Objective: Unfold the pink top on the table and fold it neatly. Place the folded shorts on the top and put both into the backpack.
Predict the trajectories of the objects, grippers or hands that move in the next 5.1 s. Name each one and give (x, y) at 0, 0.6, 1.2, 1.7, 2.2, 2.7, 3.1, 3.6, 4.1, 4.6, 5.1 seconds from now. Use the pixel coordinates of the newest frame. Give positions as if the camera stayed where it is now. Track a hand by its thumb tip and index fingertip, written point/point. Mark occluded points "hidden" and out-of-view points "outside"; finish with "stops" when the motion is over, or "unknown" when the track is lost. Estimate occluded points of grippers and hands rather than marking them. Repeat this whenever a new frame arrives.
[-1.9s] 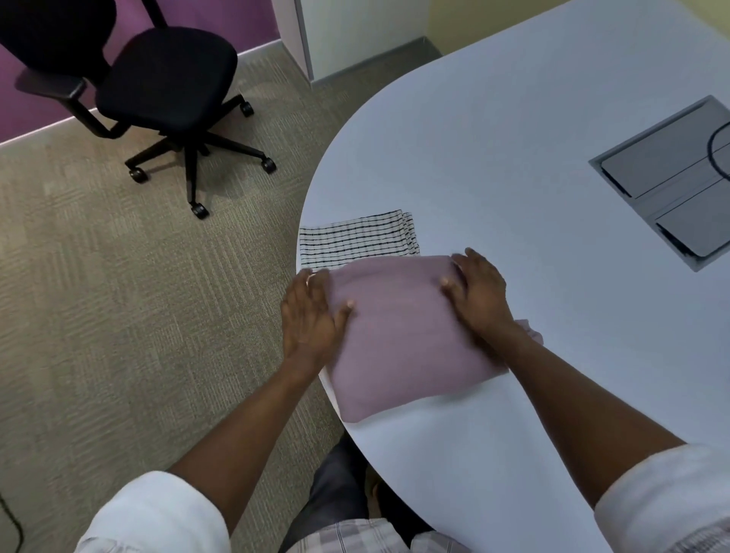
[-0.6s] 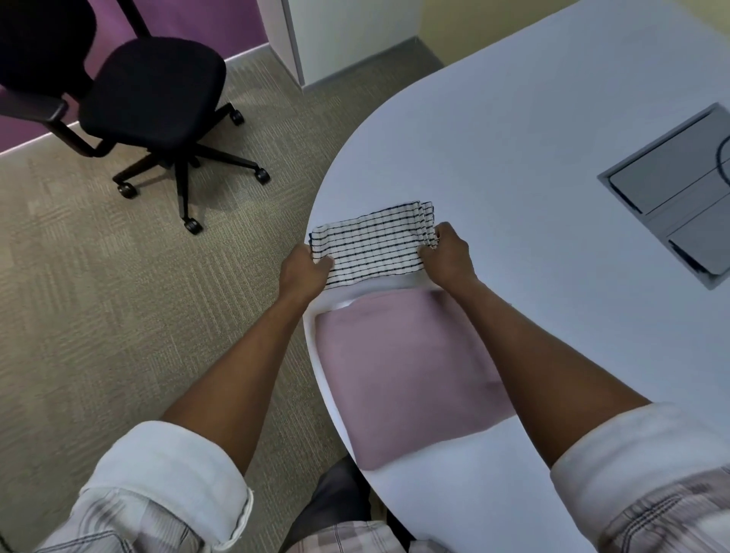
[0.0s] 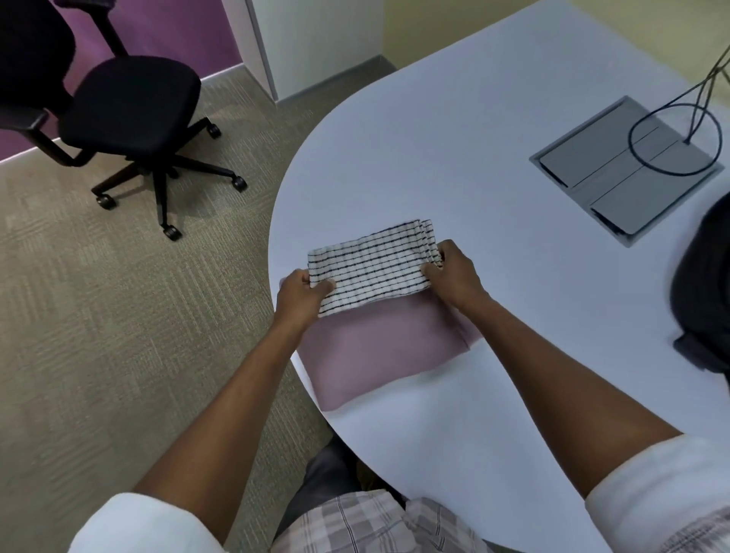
pink top: (382, 342) (380, 344) (379, 320) (366, 293) (347, 274) stops
white checked shorts: (374, 267) (373, 306) (366, 277) (359, 249) (340, 238) stops
black and grey backpack: (705, 285) (705, 285) (705, 285) (705, 285) (705, 285) (705, 285) (705, 285) (705, 285) (724, 270) (700, 282) (665, 302)
left hand: (333, 283)/(326, 279) (373, 373)/(324, 320) (358, 348)/(328, 292) (344, 312)/(319, 260) (386, 338)/(380, 281) (501, 365)/(511, 312) (645, 376)/(655, 323) (721, 377)/outside (719, 362)/outside (679, 370)/(711, 341) (627, 390)/(660, 362)
right hand: (427, 265)/(432, 258) (420, 356)/(427, 299) (425, 320)/(413, 273) (406, 292)/(402, 245) (460, 309)/(481, 276) (601, 359)/(632, 331) (728, 401)/outside outside outside (729, 417)/outside (669, 441)/(714, 439)

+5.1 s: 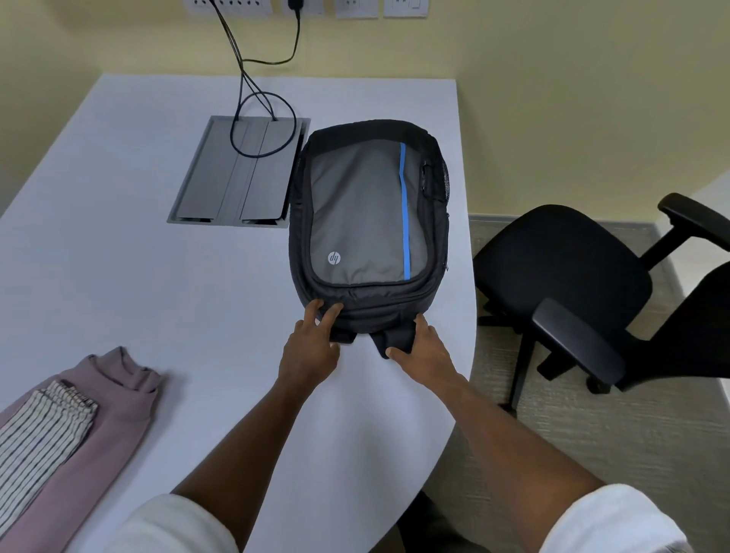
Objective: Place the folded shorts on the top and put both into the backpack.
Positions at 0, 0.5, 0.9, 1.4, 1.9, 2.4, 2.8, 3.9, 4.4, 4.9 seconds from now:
black and grey backpack: (368, 226) (355, 267) (341, 296) (335, 301) (328, 302) (323, 303) (319, 306) (318, 308) (326, 303) (332, 299)
left hand: (336, 345)/(335, 306) (290, 422)/(294, 374) (251, 469)/(257, 414) (245, 450)/(248, 414) (343, 428)/(348, 414) (363, 427)/(382, 427) (372, 422)/(369, 443) (366, 420)/(364, 431) (340, 439)/(337, 437) (291, 436)/(284, 452)
right hand: (385, 353)/(414, 316) (347, 434)/(382, 394) (305, 486)/(345, 442) (373, 430)/(391, 411) (390, 400)/(392, 405) (399, 408)/(399, 418) (391, 419)/(390, 430) (373, 394)/(377, 406) (384, 381)/(391, 390) (406, 368)/(409, 373)

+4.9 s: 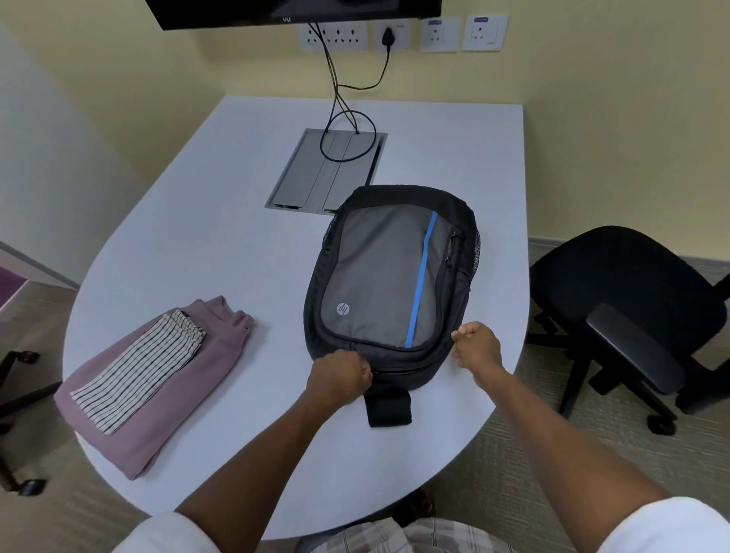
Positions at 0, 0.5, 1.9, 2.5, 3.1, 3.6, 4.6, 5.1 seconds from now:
black and grey backpack: (391, 285) (393, 280) (423, 290) (426, 298) (428, 301) (423, 297) (421, 290) (431, 272)
left hand: (359, 370)/(351, 382) (359, 369)/(351, 375) (306, 341)/(296, 347) (305, 294)/(301, 299) (291, 265)/(293, 268) (298, 281)/(303, 267) (275, 390)/(286, 369) (216, 443)/(213, 415)
right hand: (461, 331)/(464, 335) (376, 379)/(377, 366) (328, 368)/(330, 348) (334, 382)/(326, 364) (334, 386)/(328, 362) (334, 367)/(330, 357) (329, 389)/(320, 385) (291, 390)/(279, 387)

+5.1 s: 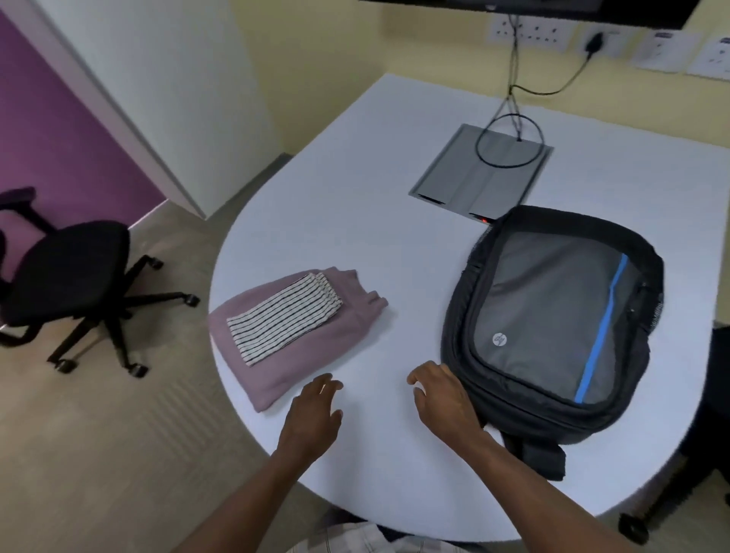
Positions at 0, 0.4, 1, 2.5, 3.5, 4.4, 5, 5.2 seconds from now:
pink top: (302, 344) (302, 344) (274, 326) (246, 301) (301, 361) (337, 357) (411, 356) (481, 368)
white checked shorts: (284, 316) (284, 316) (256, 299) (261, 278) (328, 354) (346, 325) (428, 316) (508, 326)
left hand: (339, 412)/(339, 385) (328, 390)/(322, 401) (264, 339)/(278, 354) (266, 298)/(245, 306) (327, 375)/(302, 364) (337, 414)/(351, 396) (368, 374)/(382, 364) (434, 374)/(447, 365)
right hand: (422, 389)/(411, 383) (362, 351)/(355, 326) (280, 296)/(285, 278) (277, 284)/(284, 263) (337, 374)/(334, 365) (335, 369)/(354, 360) (400, 367)/(426, 360) (465, 374)/(495, 370)

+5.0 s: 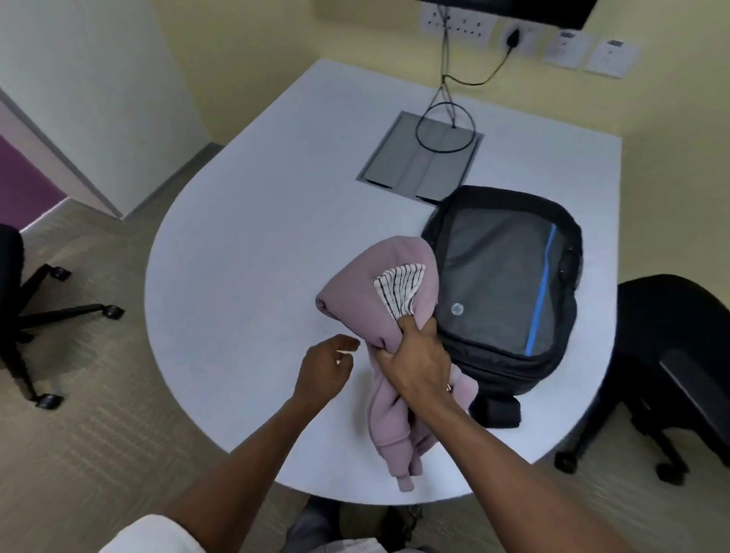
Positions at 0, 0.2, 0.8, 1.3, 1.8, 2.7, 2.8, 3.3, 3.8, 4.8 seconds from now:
pink top: (388, 331) (453, 332) (582, 391) (583, 404) (563, 394) (510, 367) (506, 363) (518, 349) (488, 288) (482, 281)
white checked shorts: (400, 291) (475, 291) (620, 359) (626, 374) (600, 362) (528, 340) (526, 337) (539, 325) (514, 267) (515, 264)
black and grey backpack: (502, 285) (502, 285) (467, 277) (468, 277) (474, 261) (477, 278) (476, 275) (476, 284) (483, 274) (494, 260)
left hand: (343, 357)/(355, 345) (408, 347)/(419, 338) (481, 368)/(482, 361) (502, 347)/(495, 345) (547, 289)/(532, 298) (587, 148)/(578, 154) (581, 141)/(573, 147) (560, 141)/(552, 149) (559, 148)/(552, 152) (573, 150)/(564, 160)
right hand: (376, 343)/(400, 334) (440, 342)/(466, 335) (571, 398)/(597, 400) (572, 411)/(599, 416) (549, 416)/(584, 411) (514, 391)/(530, 378) (512, 386)/(530, 375) (520, 366)/(537, 362) (501, 304)/(516, 297) (486, 305)/(506, 271)

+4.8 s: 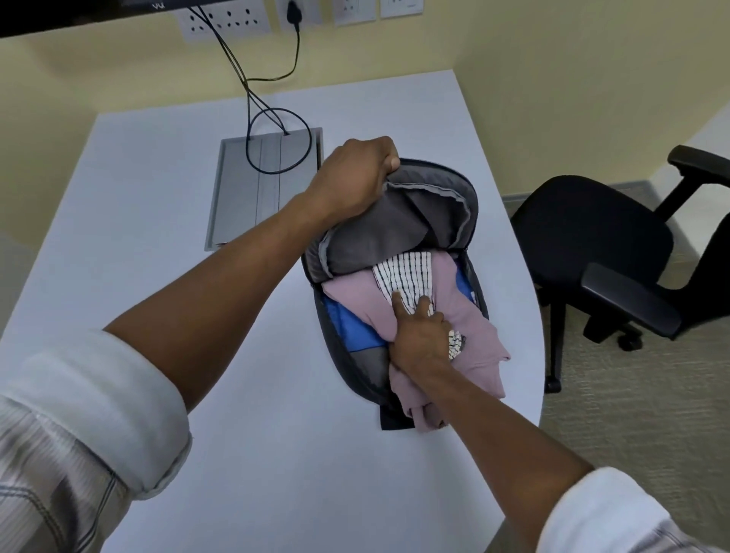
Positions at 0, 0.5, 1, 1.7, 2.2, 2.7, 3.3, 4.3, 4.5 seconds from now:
pink top: (382, 317) (379, 323) (379, 319) (446, 335) (458, 328) (456, 337) (432, 342) (378, 392) (378, 392)
white checked shorts: (406, 282) (393, 245) (403, 254) hidden hidden hidden hidden hidden hidden
black and grey backpack: (394, 257) (393, 238) (383, 232) (390, 246) (392, 247) (397, 248) (397, 251) (406, 284) (405, 284)
left hand: (389, 158)/(386, 173) (422, 169)/(414, 185) (398, 198)/(389, 212) (419, 359)/(427, 297) (417, 329)/(420, 295) (422, 335)/(414, 300) (396, 339)/(410, 305) (461, 384)/(479, 352) (478, 362)/(479, 340)
right hand: (399, 342)/(401, 293) (379, 285)/(388, 270) (357, 285)/(377, 261) (476, 337)/(465, 329) (462, 341)/(462, 331) (473, 353)/(467, 346) (428, 370)/(420, 354) (480, 380)/(467, 366) (486, 371)/(473, 363)

